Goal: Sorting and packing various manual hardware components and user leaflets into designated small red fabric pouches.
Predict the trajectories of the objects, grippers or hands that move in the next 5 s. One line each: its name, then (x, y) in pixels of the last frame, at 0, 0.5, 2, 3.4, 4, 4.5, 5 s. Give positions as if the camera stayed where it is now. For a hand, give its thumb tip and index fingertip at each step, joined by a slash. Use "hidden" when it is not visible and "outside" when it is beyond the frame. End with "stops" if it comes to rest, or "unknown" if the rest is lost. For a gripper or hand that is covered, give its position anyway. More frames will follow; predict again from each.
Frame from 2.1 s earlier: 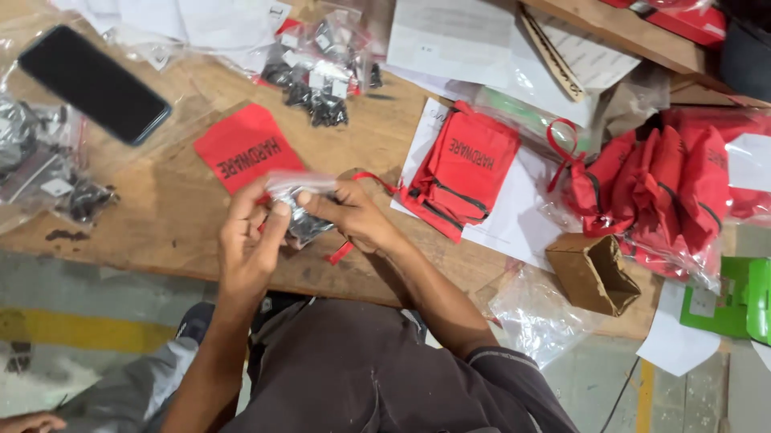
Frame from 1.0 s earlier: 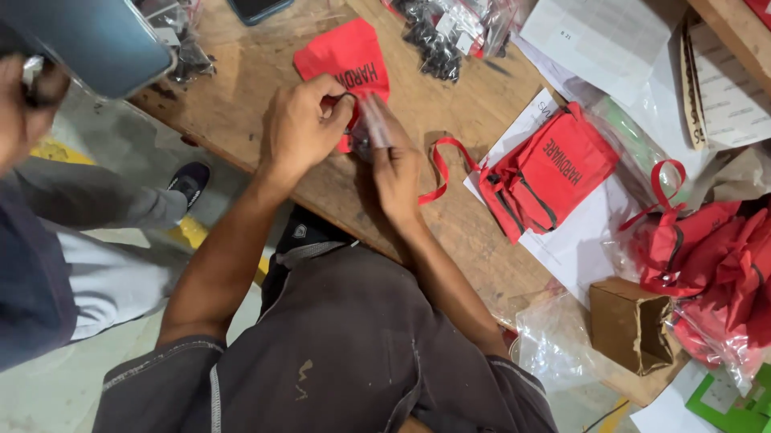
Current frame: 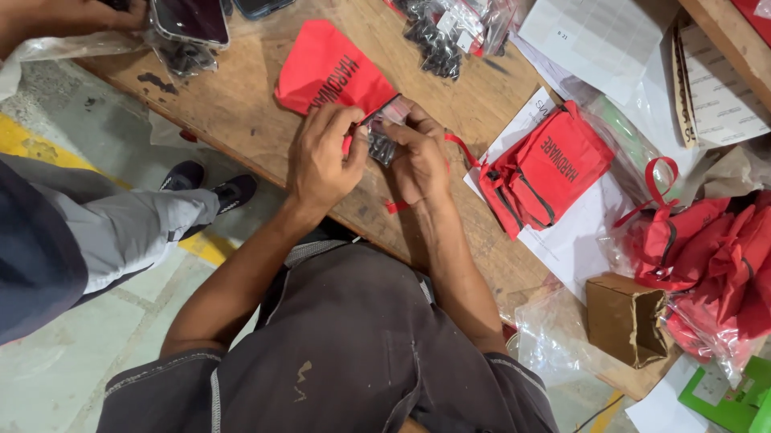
red fabric HARDWARE pouch: (331, 77) (355, 64) (372, 76) (352, 74) (364, 66) (355, 66) (350, 66)
clear bag of black hardware: (384, 136) (393, 128) (393, 139) (404, 141) (392, 129) (382, 126) hidden
left hand: (363, 129)/(360, 113) (364, 131)/(351, 112) (364, 152)/(361, 121) (397, 134)/(393, 116) (373, 139)/(372, 113) (367, 141)/(372, 103) (362, 136)/(365, 102)
right hand: (385, 125)/(382, 101) (404, 119)/(405, 102) (383, 150)/(418, 96) (402, 146)/(422, 117) (401, 130)/(429, 93) (390, 122)/(425, 72) (372, 136)/(416, 73)

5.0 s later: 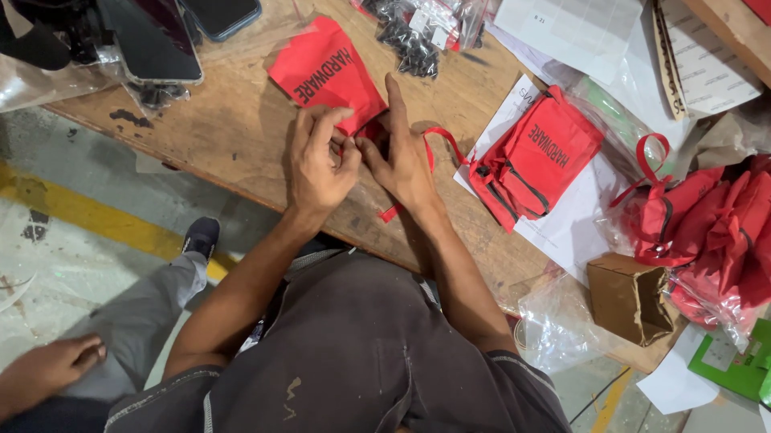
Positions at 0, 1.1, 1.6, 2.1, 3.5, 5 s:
white leaflet in clear plastic sleeve: hidden hidden (273, 116) (300, 109) (388, 185) (399, 215)
left hand: (349, 144)/(348, 110) (341, 154)/(342, 113) (295, 140)/(283, 125) (277, 119)/(215, 96) (361, 176)/(339, 111) (393, 188)/(390, 165)

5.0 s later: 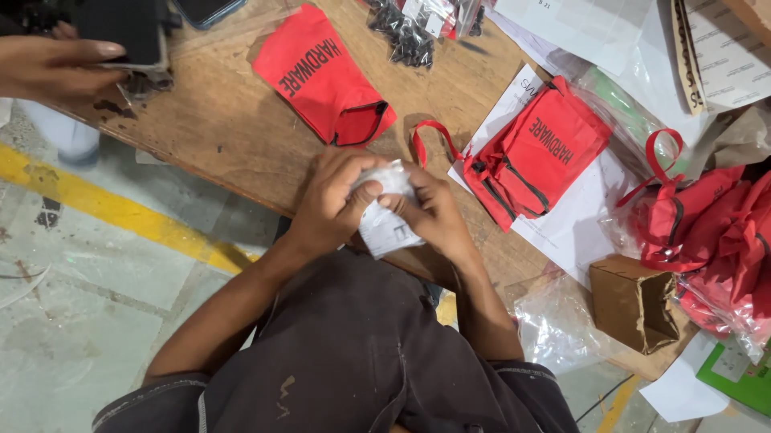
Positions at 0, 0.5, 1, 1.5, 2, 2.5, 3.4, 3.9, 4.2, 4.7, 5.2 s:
red fabric HARDWARE pouch: (323, 78) (309, 71) (307, 72) (306, 71) (304, 76) (305, 67) (310, 51) (332, 46) (308, 52) (293, 50) (309, 60)
white leaflet in clear plastic sleeve: (388, 209) (402, 156) (392, 144) (393, 137) (397, 136) (397, 138) (336, 154) (333, 136) (331, 128) (319, 120) (350, 118)
left hand: (380, 181)/(377, 158) (330, 130)/(332, 109) (329, 127)/(326, 117) (335, 130)/(320, 111) (314, 117)/(308, 110) (329, 112)/(340, 85) (352, 101)/(348, 95) (333, 114)/(331, 88) (302, 113)/(288, 104) (299, 119)/(289, 104) (330, 131)/(320, 114)
right hand: (379, 206)/(384, 165) (409, 141)/(413, 129) (395, 132)/(400, 122) (399, 124)/(405, 115) (400, 126)/(402, 113) (406, 128)/(413, 125) (345, 129)/(356, 135) (342, 114)/(347, 108) (331, 103)/(337, 90) (336, 82)/(326, 65) (357, 91)/(350, 85)

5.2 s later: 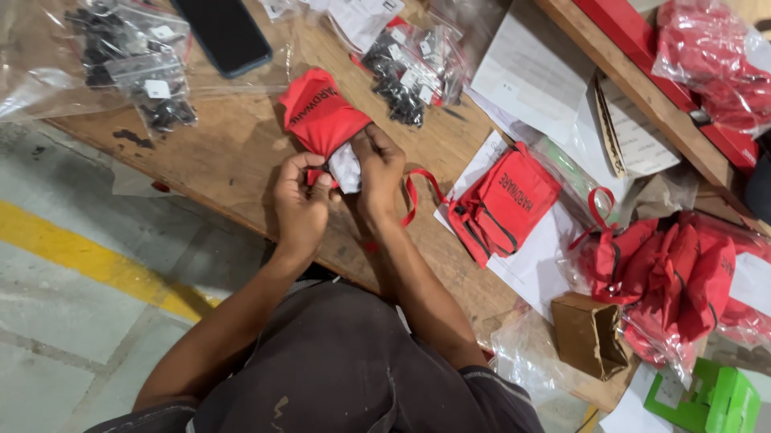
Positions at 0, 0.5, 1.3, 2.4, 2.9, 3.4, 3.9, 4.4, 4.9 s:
red fabric HARDWARE pouch: (323, 115) (331, 124) (327, 121) (340, 140) (333, 127) (334, 127) (337, 143) stops
white leaflet in clear plastic sleeve: (346, 166) (360, 178) (371, 184) (384, 183) (364, 175) (360, 179) (356, 184) (351, 190) hidden
left hand: (329, 176)/(322, 161) (339, 186)/(334, 168) (360, 172)/(370, 149) (375, 189)/(386, 171) (354, 180)/(365, 157) (361, 179)/(370, 161) (342, 167)/(365, 133) (341, 175)/(365, 147) (317, 199)/(311, 168)
right hand: (353, 144)/(347, 138) (357, 167)/(358, 153) (373, 189)/(374, 171) (373, 183)/(363, 184) (356, 186)/(350, 176) (357, 186)/(355, 186) (353, 189)/(366, 190) (359, 208)/(369, 190) (361, 205)/(363, 192)

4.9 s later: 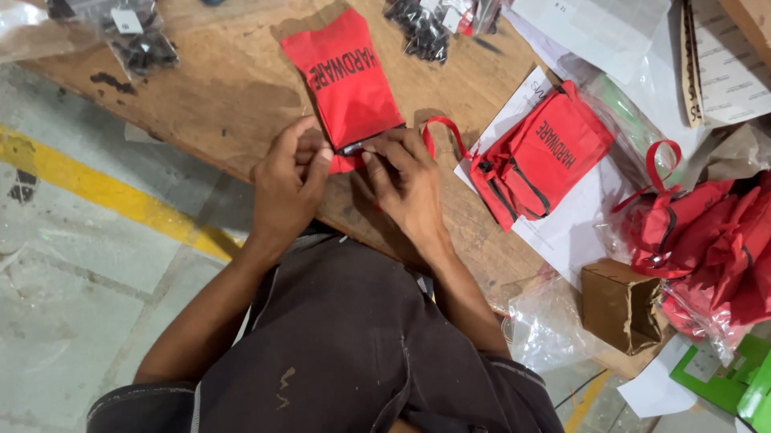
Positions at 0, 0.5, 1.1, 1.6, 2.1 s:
red fabric HARDWARE pouch: (345, 87) (347, 81) (367, 82) (353, 93) (349, 97)
left hand: (322, 149)/(314, 113) (335, 158)/(323, 121) (348, 163)/(338, 130) (318, 162)/(297, 144) (311, 162)/(297, 141)
right hand: (371, 159)/(374, 143) (342, 154)/(354, 110) (365, 153)/(372, 112) (395, 145)/(405, 129) (391, 164)/(397, 142)

